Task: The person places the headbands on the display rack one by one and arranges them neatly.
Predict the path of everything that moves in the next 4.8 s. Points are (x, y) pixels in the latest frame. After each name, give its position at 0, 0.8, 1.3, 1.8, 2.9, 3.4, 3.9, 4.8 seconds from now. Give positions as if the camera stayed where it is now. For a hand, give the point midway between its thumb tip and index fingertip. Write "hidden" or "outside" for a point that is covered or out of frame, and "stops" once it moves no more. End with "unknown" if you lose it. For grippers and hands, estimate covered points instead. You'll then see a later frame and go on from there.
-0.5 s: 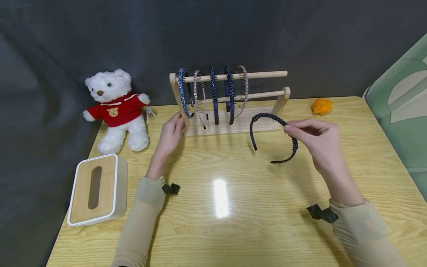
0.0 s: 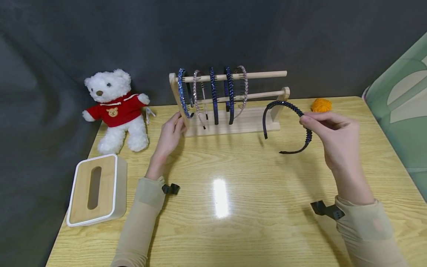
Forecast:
dark navy beaded headband: (292, 107) (311, 85) (316, 77) (314, 68) (305, 55) (292, 56) (272, 64) (255, 70)
right hand: (309, 116) (328, 100) (334, 94) (331, 86) (319, 71) (303, 71) (282, 75) (262, 78)

